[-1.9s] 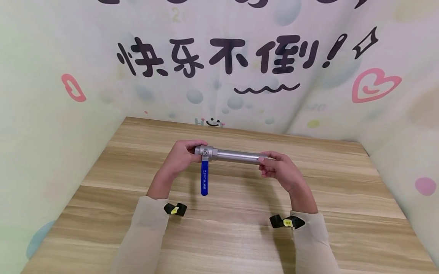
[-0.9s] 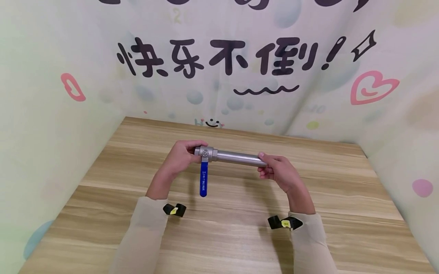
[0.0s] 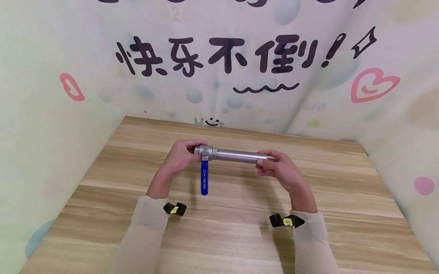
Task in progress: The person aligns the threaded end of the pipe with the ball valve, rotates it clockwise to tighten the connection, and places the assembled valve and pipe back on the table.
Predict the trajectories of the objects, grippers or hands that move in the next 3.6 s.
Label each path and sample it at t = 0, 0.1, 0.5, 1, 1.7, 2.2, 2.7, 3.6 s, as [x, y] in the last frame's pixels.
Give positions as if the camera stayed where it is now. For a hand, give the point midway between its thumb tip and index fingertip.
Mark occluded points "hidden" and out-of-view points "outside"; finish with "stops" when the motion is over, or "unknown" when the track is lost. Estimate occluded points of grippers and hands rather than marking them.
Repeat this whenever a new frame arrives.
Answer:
right hand: [257, 158] [257, 158] [257, 158] [257, 158] [257, 158] [253, 167] [255, 169] [250, 166]

